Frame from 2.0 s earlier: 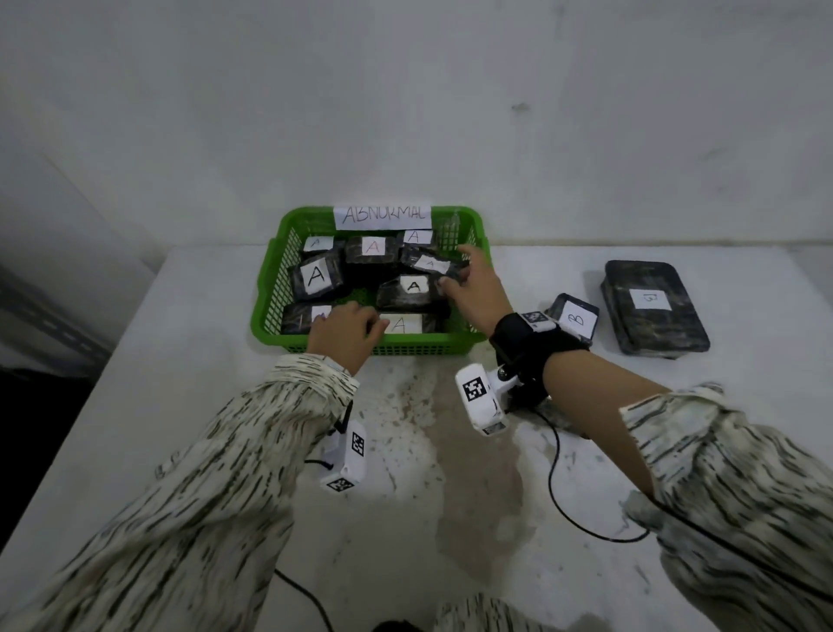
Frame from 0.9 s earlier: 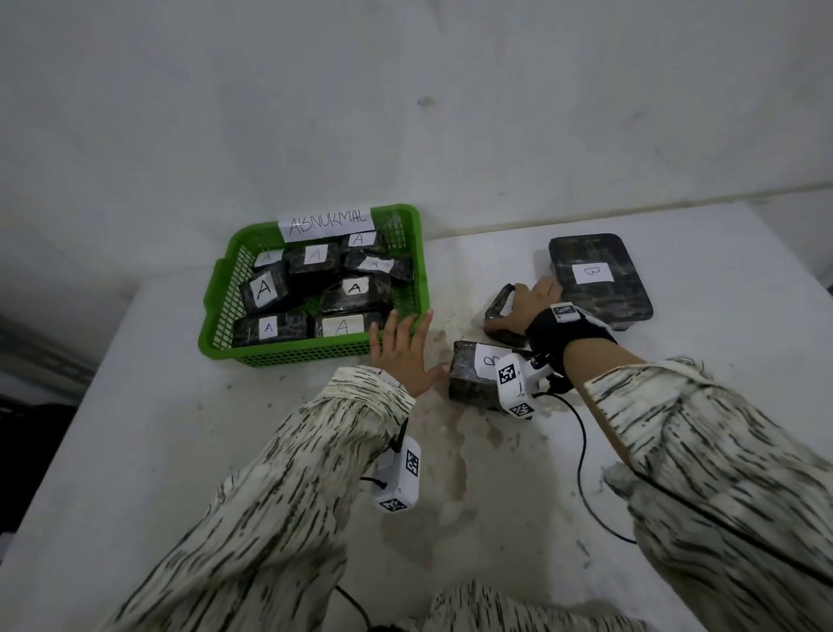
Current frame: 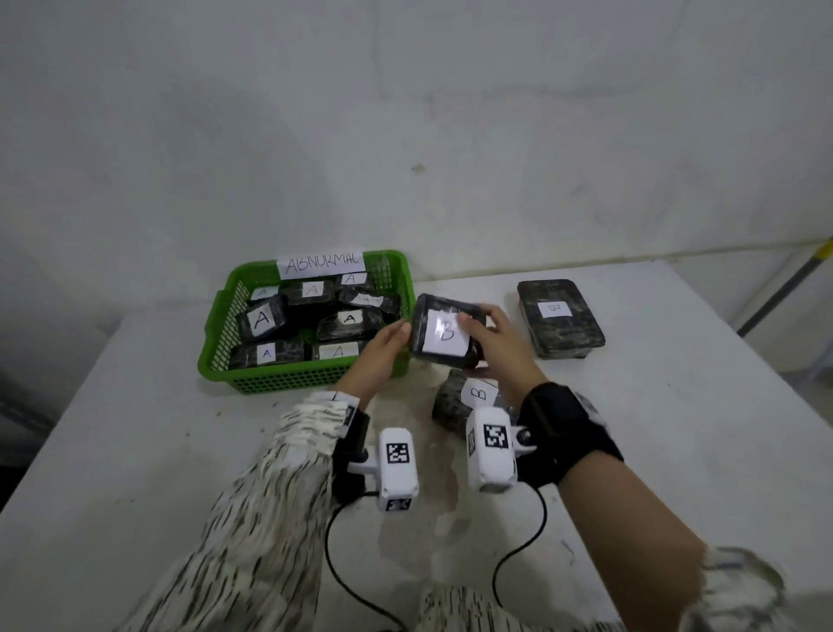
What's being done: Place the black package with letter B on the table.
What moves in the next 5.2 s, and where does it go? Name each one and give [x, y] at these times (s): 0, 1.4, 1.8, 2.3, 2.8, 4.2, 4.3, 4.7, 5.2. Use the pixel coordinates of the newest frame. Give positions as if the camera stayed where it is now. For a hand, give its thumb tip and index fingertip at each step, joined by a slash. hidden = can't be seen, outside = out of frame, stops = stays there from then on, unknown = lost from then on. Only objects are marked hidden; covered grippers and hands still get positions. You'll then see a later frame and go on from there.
small square black package labeled B: [448, 331] [392, 268] [391, 219] [382, 238] [385, 246] [381, 240] [380, 241] [382, 250] [359, 243]
left hand: [409, 324]/[411, 322] [376, 258]/[365, 244] [384, 229]/[360, 199] [383, 207]/[365, 204] [376, 224]/[370, 210] [358, 221]/[393, 228] [356, 225]/[389, 229] [381, 241]/[385, 231] [328, 232]/[374, 253]
right hand: [460, 316]/[462, 312] [406, 251]/[411, 242] [390, 237]/[411, 185] [377, 269]/[375, 225] [399, 226]/[408, 220] [392, 223]/[408, 235] [391, 224]/[408, 233] [380, 255]/[400, 238] [395, 241]/[394, 226]

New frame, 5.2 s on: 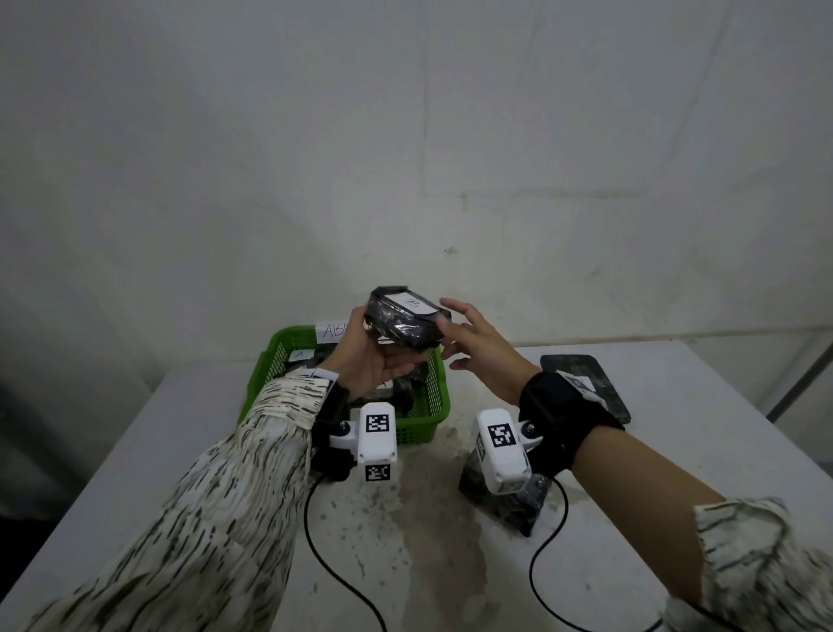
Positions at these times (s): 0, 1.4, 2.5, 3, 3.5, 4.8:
small square black package labeled B: [407, 318] [420, 337] [426, 341] [402, 344] [425, 353] [305, 464]
left hand: [377, 306]/[415, 325] [397, 303]/[424, 323] [414, 320]/[411, 333] [421, 317]/[414, 323] [417, 333]/[417, 331] [295, 473]/[302, 460]
right hand: [437, 317]/[435, 303] [438, 303]/[434, 322] [416, 349]/[436, 311] [417, 347]/[439, 298] [427, 327]/[435, 325] [333, 479]/[334, 479]

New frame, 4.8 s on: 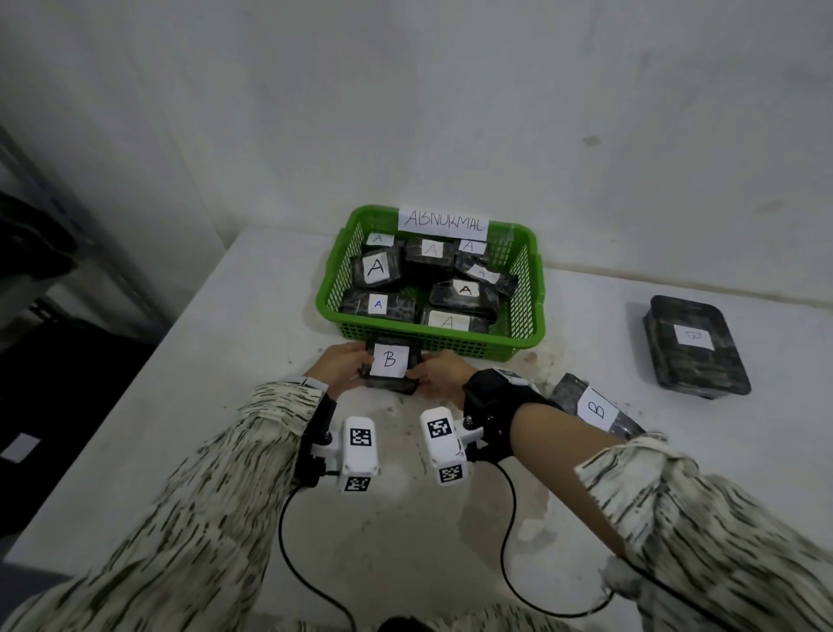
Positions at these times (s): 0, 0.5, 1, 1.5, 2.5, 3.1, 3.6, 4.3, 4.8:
small square black package labeled B: [392, 364] [413, 368] [413, 368] [413, 368] hidden hidden hidden hidden hidden
oblong black package labeled B: [595, 412] [595, 412] [613, 426] [585, 370] [594, 304] [573, 322] [594, 344] [596, 316] [590, 319]
left hand: [371, 365]/[376, 352] [489, 363]/[496, 360] [571, 395]/[570, 400] [557, 336]/[564, 306] [568, 322]/[544, 277] [563, 286]/[522, 283] [574, 301]/[562, 295] [578, 321]/[564, 282] [554, 281]/[543, 279]
right hand: [406, 377]/[405, 376] [540, 370]/[541, 357] [591, 410]/[603, 407] [590, 334]/[580, 340] [563, 335]/[583, 286] [606, 307]/[606, 300] [586, 296]/[595, 282] [568, 320]/[595, 270] [582, 314]/[578, 295]

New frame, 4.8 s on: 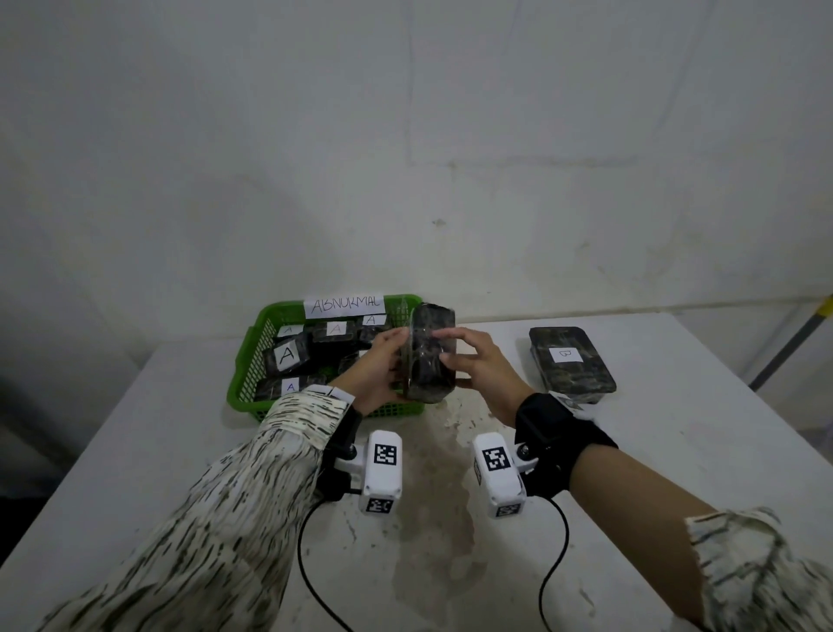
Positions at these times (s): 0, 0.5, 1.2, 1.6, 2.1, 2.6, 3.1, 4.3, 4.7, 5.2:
oblong black package labeled B: [428, 352] [428, 360] [428, 355] [417, 354] [437, 359] [434, 366] [423, 348] [430, 358] [420, 355] [453, 362]
left hand: [412, 330]/[412, 332] [431, 344]/[409, 330] [417, 343]/[410, 324] [396, 322]/[406, 329] [408, 331]/[422, 355] [423, 338]/[412, 339] [411, 328]/[415, 325] [428, 334]/[434, 351] [409, 346]/[412, 347] [420, 355]/[426, 357]
right hand: [439, 352]/[432, 337] [438, 328]/[445, 315] [424, 365]/[426, 326] [419, 372]/[443, 315] [435, 327]/[436, 330] [433, 331]/[417, 338] [416, 349]/[414, 335] [437, 334]/[429, 328] [427, 356]/[420, 325] [474, 326]/[461, 345]

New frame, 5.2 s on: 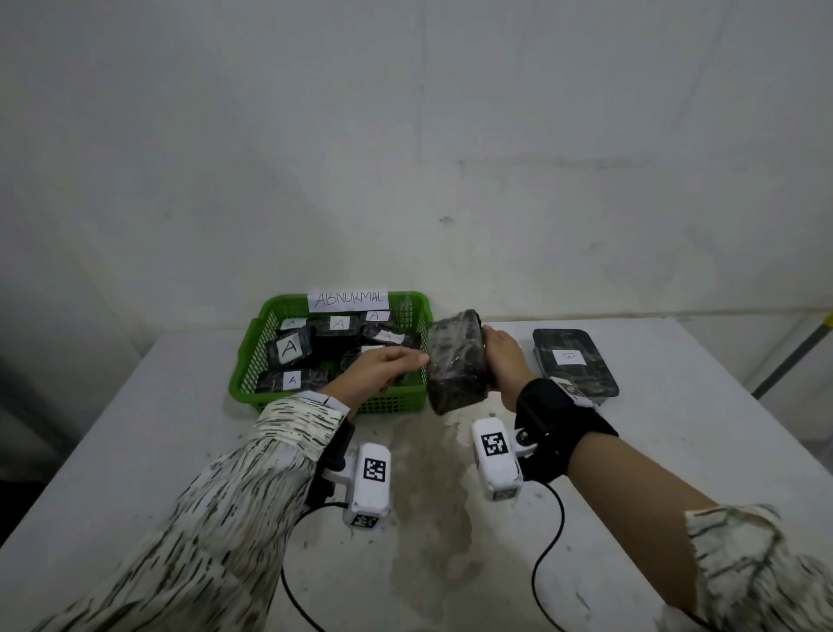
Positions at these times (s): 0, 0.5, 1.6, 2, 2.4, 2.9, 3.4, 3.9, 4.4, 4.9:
oblong black package labeled B: [457, 361] [448, 342] [430, 364] [415, 374] [407, 400] [399, 454] [372, 461] [349, 442] [353, 427] [353, 427]
left hand: [425, 353]/[430, 354] [421, 329]/[418, 314] [422, 354]/[420, 358] [409, 378]/[397, 369] [396, 436]/[376, 387] [389, 460]/[391, 429] [365, 460]/[354, 448] [341, 443]/[326, 438] [400, 379]/[396, 381] [457, 389]/[422, 355]
right hand: [480, 325]/[465, 344] [460, 344]/[445, 333] [422, 363]/[439, 347] [447, 343]/[425, 411] [414, 406]/[427, 404] [404, 422]/[400, 396] [376, 416]/[409, 412] [364, 457]/[358, 438] [427, 414]/[433, 404] [550, 376]/[563, 366]

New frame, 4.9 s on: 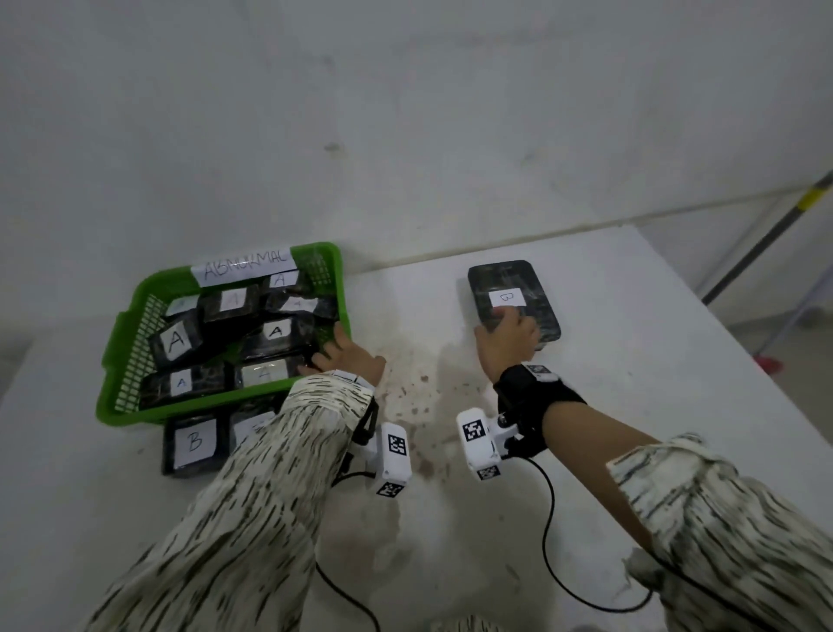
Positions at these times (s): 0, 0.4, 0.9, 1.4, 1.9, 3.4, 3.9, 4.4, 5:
large flat black package labeled B: [513, 302] [509, 301] [436, 331] [407, 305] [341, 312] [334, 323] [344, 352] [353, 342] [353, 339]
left hand: [377, 361]/[333, 326] [375, 368]/[332, 328] [381, 360]/[329, 326] [359, 335]/[347, 320] [313, 348]/[312, 332] [303, 310]/[294, 289] [300, 298]/[301, 291] [312, 314]/[295, 294] [309, 325]/[325, 291]
right hand: [482, 330]/[498, 313] [491, 312]/[539, 294] [440, 342]/[467, 314] [424, 336]/[427, 328] [363, 344]/[383, 316] [345, 315]/[359, 293] [343, 290]/[343, 287] [331, 325]/[349, 287] [341, 314]/[350, 304]

